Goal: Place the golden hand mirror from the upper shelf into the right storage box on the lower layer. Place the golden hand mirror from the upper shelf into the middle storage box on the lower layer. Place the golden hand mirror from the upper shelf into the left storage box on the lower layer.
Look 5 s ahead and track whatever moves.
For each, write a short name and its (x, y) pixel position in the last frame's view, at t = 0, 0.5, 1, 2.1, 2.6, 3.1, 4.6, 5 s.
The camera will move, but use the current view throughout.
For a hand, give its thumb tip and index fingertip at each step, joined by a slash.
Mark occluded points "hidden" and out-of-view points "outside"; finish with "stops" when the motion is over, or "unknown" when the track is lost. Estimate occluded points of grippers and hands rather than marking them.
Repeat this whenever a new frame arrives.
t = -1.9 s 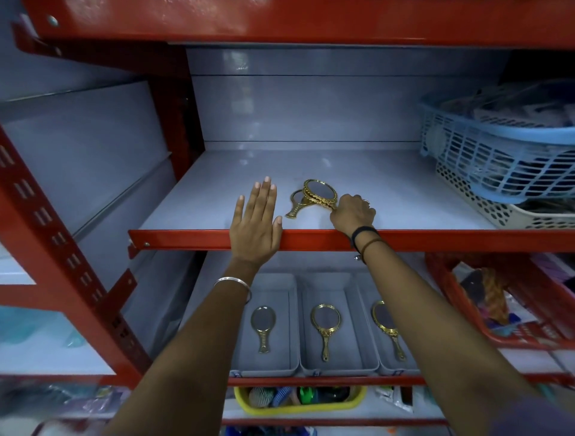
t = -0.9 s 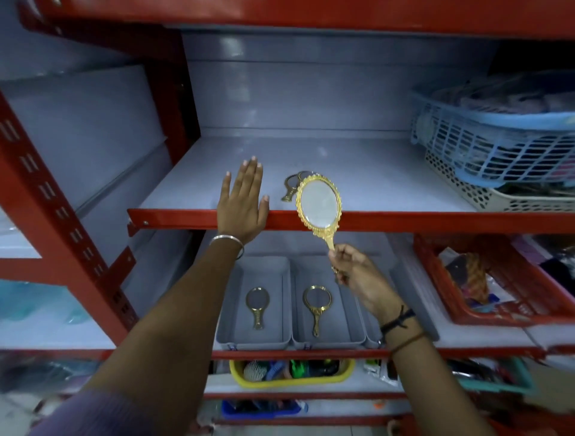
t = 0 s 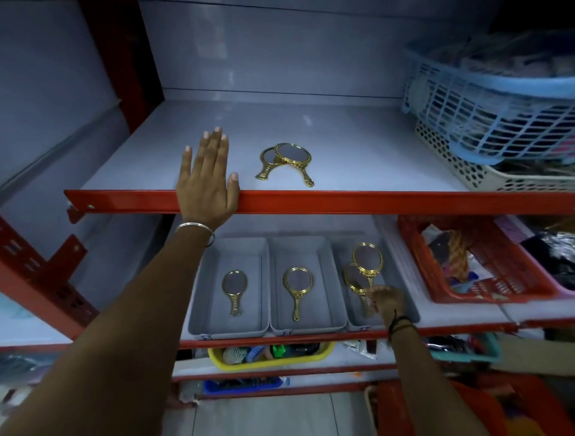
ornate oval golden hand mirror: (367, 264) (361, 271) (355, 278) stops
round golden hand mirror: (296, 159) (296, 159) (296, 159) (298, 134) (303, 264) (300, 280) stops
small oval golden hand mirror: (270, 160) (270, 160) (270, 160) (270, 160) (270, 160) (270, 160) (278, 148) (257, 150)

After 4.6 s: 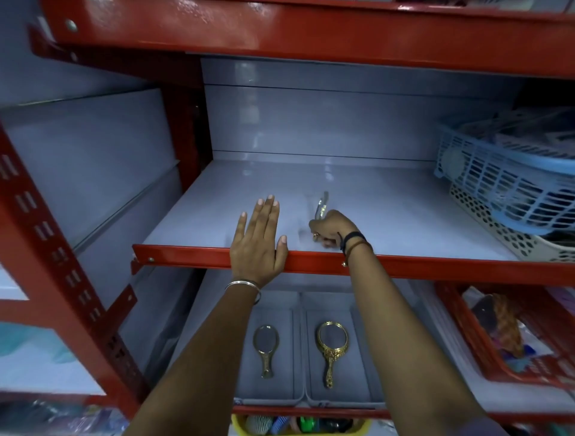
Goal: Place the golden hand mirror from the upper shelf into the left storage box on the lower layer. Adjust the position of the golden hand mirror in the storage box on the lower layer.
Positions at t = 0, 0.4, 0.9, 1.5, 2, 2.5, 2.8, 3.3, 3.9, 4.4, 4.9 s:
small oval golden hand mirror: (322, 210) (313, 219) (281, 344) (262, 341) (267, 358) (266, 344) stops
left hand: (281, 237)/(271, 204) (262, 236)/(255, 207) (257, 234)/(249, 204) (257, 235)/(250, 205) (266, 314)/(270, 281) (256, 337)/(252, 315) (259, 335)/(259, 325) (255, 336)/(254, 327) (257, 329)/(249, 319) (310, 326)/(313, 328) (329, 342)/(314, 333)
right hand: (314, 227)/(315, 232) (310, 252)/(313, 257) (288, 373)/(290, 374) (264, 366)/(269, 363) (278, 357)/(276, 358) (278, 355)/(273, 354) (277, 358)/(274, 347) (274, 357)/(268, 349) (275, 347)/(272, 349) (343, 338)/(339, 336) (348, 345)/(342, 339)

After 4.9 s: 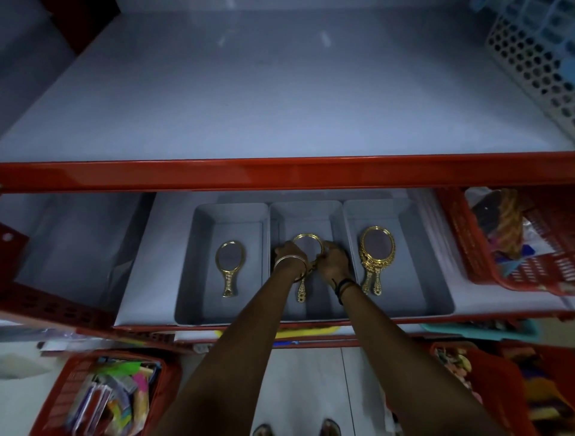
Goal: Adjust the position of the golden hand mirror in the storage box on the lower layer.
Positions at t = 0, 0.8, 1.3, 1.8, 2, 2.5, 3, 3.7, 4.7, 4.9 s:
ornate oval golden hand mirror: (377, 253) (377, 253) (377, 253) (377, 253) (377, 253) (377, 253) (373, 240) (374, 250) stops
left hand: (301, 257)/(285, 247) (295, 269)/(289, 260) (290, 264)/(291, 261) (292, 266)/(291, 263) (292, 265)/(290, 261) (290, 262)/(289, 260) (339, 234)/(340, 234) (379, 273)/(371, 265) (378, 261)/(366, 254) (374, 259)/(364, 253)
right hand: (323, 258)/(318, 251) (324, 260)/(316, 253) (326, 258)/(317, 253) (330, 262)/(319, 256) (328, 261)/(318, 254) (326, 259)/(322, 253) (371, 245)/(366, 249) (388, 273)/(387, 276) (395, 258)/(389, 251) (393, 259)/(389, 251)

